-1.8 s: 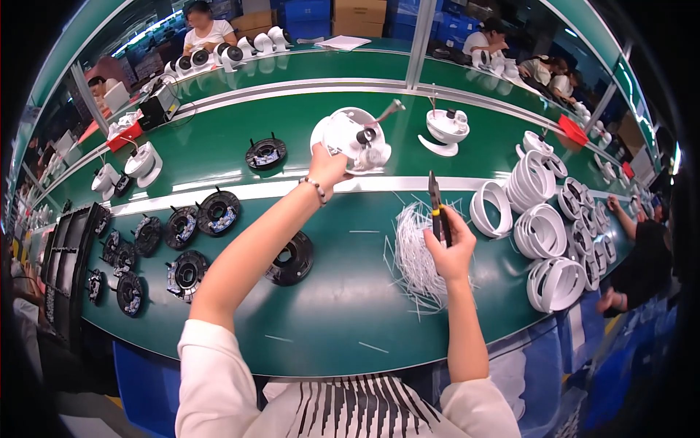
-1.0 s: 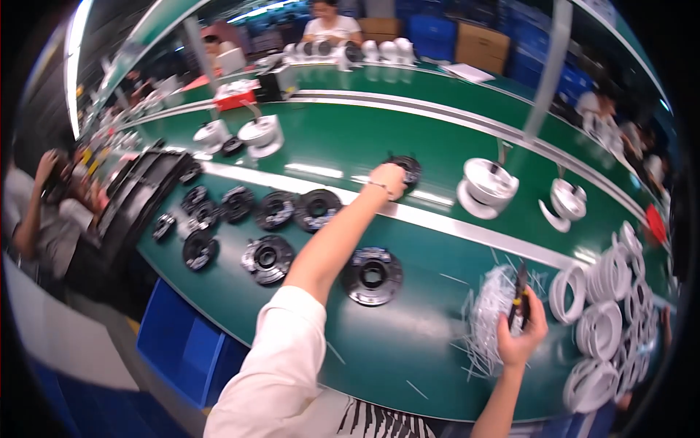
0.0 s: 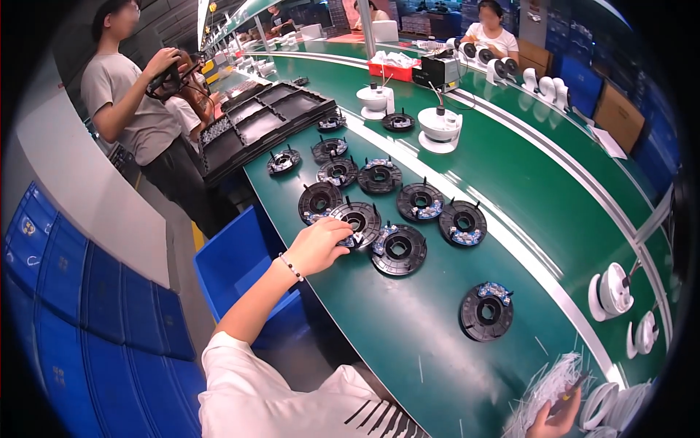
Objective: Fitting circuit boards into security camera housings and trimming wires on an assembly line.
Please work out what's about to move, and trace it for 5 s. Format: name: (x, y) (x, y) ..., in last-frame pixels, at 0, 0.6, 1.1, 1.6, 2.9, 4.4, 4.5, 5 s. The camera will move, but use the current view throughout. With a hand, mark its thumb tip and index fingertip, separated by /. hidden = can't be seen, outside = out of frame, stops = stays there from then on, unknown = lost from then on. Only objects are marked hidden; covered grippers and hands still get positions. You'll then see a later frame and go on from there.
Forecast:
yellow and black cutting pliers: (567, 396) (565, 405) (564, 403) (556, 406) (573, 358) (557, 385) (556, 385) (551, 384)
white camera housing with wires: (440, 128) (440, 128) (440, 128) (474, 142) (570, 322) (621, 304) stops
black disc with circuit board: (398, 122) (398, 122) (398, 122) (398, 122) (398, 122) (480, 156) (458, 141) (279, 196)
left hand: (345, 251)/(348, 234) (339, 242)/(341, 225) (412, 173)/(411, 158) (472, 152)/(468, 144) (542, 324)/(562, 293) (471, 169)/(478, 155) (442, 153)/(455, 137) (273, 208)/(281, 190)
right hand: (550, 398)/(576, 383) (546, 413)/(578, 396) (554, 403)/(577, 391) (540, 412)/(572, 393) (558, 375)/(575, 363) (548, 388)/(569, 376) (543, 396)/(569, 375) (537, 394)/(564, 373)

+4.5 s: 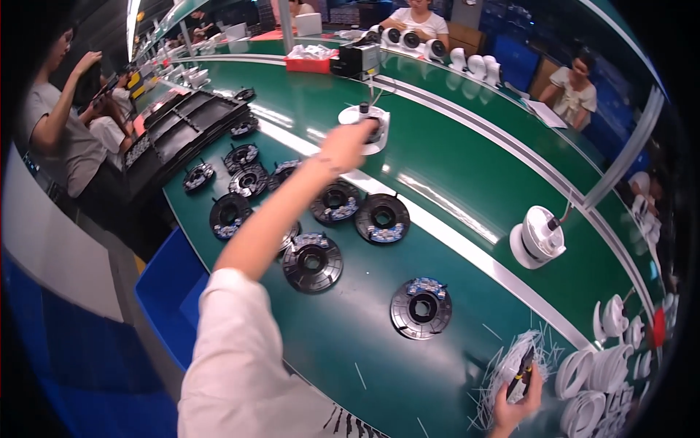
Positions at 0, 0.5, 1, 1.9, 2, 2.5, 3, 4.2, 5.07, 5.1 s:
yellow and black cutting pliers: (522, 374) (514, 375) (516, 376) (514, 377) (513, 357) (526, 320) (534, 333) (532, 353) (443, 384) (420, 387)
white camera housing with wires: (363, 123) (363, 123) (363, 123) (462, 175) (473, 207) (519, 316) (540, 308) (581, 278) stops
black disc with circuit board: (373, 130) (201, 211) (210, 207) stops
left hand: (361, 144)/(375, 126) (197, 224)/(202, 204) (323, 159)/(321, 140) (422, 185)/(428, 157) (430, 205)/(435, 178) (449, 285)/(474, 245) (485, 286)/(501, 249) (341, 386)/(366, 374) (436, 306)/(453, 281) (421, 292)/(434, 266)
right hand: (509, 386)/(535, 364) (501, 387)/(528, 364) (503, 389)/(531, 368) (505, 389)/(535, 368) (508, 376)/(542, 351) (517, 351)/(552, 329) (518, 352)/(542, 336) (509, 368)/(544, 347) (447, 401)/(471, 375) (422, 406)/(441, 376)

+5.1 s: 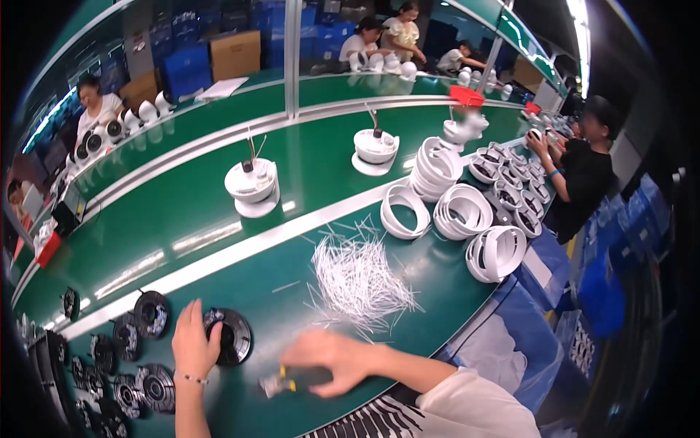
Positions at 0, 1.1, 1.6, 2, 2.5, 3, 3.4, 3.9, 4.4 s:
black disc with circuit board: (229, 336) (227, 340) (220, 338) (216, 335) (216, 325) (209, 324) (202, 323) (219, 332) (216, 334)
white plastic ring cover: (405, 211) (406, 207) (341, 178) (255, 288) (250, 290) (242, 297) (243, 291) (228, 324) (233, 328)
left hand: (215, 327)/(199, 303) (214, 339)/(205, 324) (203, 337)/(197, 322) (198, 334)/(193, 319) (195, 333)/(192, 318) (193, 334)/(191, 317) (200, 347)/(185, 317) (225, 375)/(211, 324) (210, 351)/(198, 319)
right hand: (315, 386)/(284, 360) (389, 207)/(401, 206) (343, 218)/(349, 213) (297, 281)/(284, 282) (248, 305)/(251, 247) (243, 318)/(234, 257) (256, 321)/(234, 262) (232, 357)/(247, 281) (241, 368)/(252, 286)

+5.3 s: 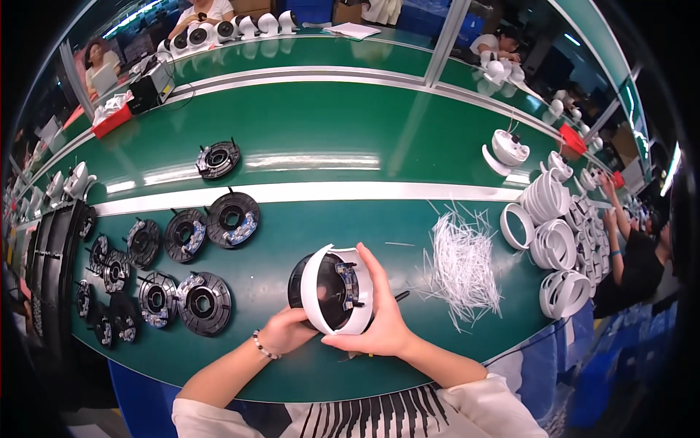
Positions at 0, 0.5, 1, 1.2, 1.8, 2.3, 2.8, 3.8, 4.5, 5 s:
black disc with circuit board: (324, 288) (316, 307) (334, 296) (342, 293) (380, 280) (394, 265) (400, 265) (430, 263) (433, 283) (429, 279)
white plastic ring cover: (337, 290) (318, 312) (337, 300) (343, 297) (381, 282) (397, 266) (404, 264) (431, 269) (434, 289) (428, 284)
left hand: (309, 307)/(332, 290) (276, 280)/(322, 276) (297, 262)/(340, 260) (283, 255)/(350, 256) (344, 261)/(372, 250) (363, 228)/(398, 247) (287, 57)/(250, 44) (408, 253)/(408, 242) (422, 268)/(420, 255) (291, 73)/(282, 31)
right hand: (329, 337)/(363, 249) (326, 359)/(328, 273) (332, 344)/(353, 257) (342, 340)/(363, 252) (367, 323)/(391, 239) (403, 288)/(404, 265) (416, 290)/(409, 285) (466, 245)/(440, 241) (444, 250)/(433, 253) (444, 248)/(439, 249)

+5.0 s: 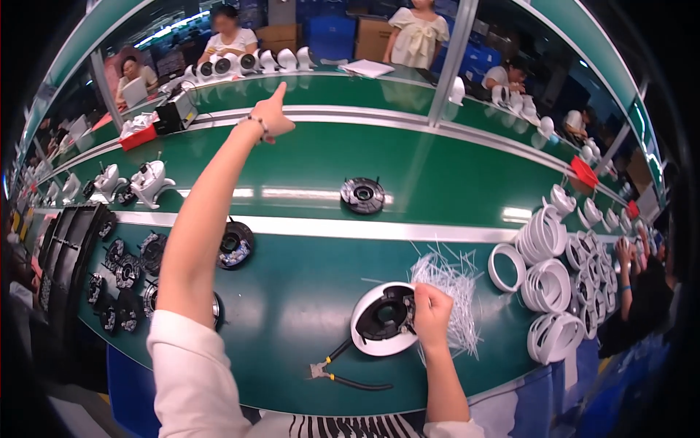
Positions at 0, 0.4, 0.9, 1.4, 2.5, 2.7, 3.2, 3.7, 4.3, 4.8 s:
black disc with circuit board: (388, 314) (393, 309) (402, 301) (427, 275) (385, 201) (356, 192) (381, 192) stops
black disc with circuit board: (362, 195) (362, 195) (362, 195) (362, 195) (362, 195) (362, 195) (362, 195) (424, 201) (266, 261) (268, 267)
white plastic ring cover: (386, 319) (392, 313) (400, 305) (427, 279) (386, 200) (356, 191) (381, 191) stops
white plastic ring cover: (506, 267) (506, 267) (506, 267) (506, 267) (506, 267) (507, 267) (496, 246) (508, 271) (357, 308) (349, 305)
left hand: (286, 124)/(282, 84) (281, 107)/(273, 79) (403, 185)/(400, 184) (416, 244)/(410, 248) (341, 164)/(332, 187) (325, 162)/(314, 180) (434, 184)/(421, 174) (416, 211)/(419, 203) (281, 282)/(264, 255) (286, 287)/(268, 262)
right hand: (413, 288)/(410, 289) (418, 288)/(417, 288) (427, 286)/(426, 286) (423, 279)/(446, 264) (487, 272)/(500, 263) (491, 279)/(494, 277) (491, 273)/(500, 272) (506, 279)/(511, 274) (386, 296)/(373, 291) (338, 335)/(359, 266)

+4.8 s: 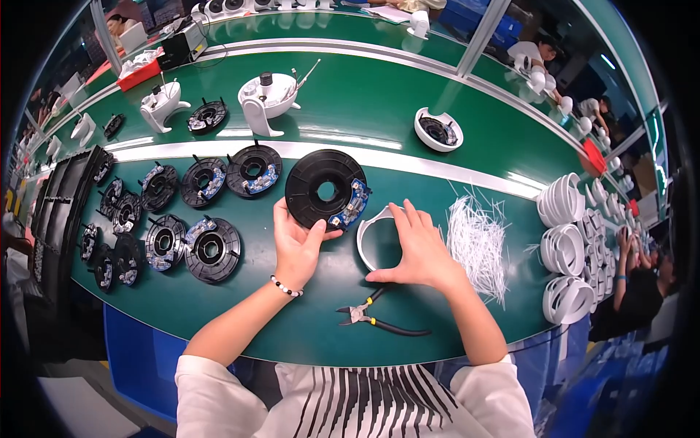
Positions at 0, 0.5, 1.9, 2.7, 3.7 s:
black disc with circuit board: (327, 192) (329, 240) (326, 238) (308, 232) (331, 226)
white plastic ring cover: (386, 243) (379, 227) (334, 236) (326, 236) (330, 232)
left hand: (323, 221)/(302, 193) (367, 268)/(352, 209) (295, 213)/(338, 207) (276, 195)/(342, 199) (281, 196)/(333, 202)
right hand: (373, 275)/(398, 202) (377, 255)/(406, 190) (320, 281)/(363, 194) (321, 279)/(356, 186) (343, 268)/(326, 255)

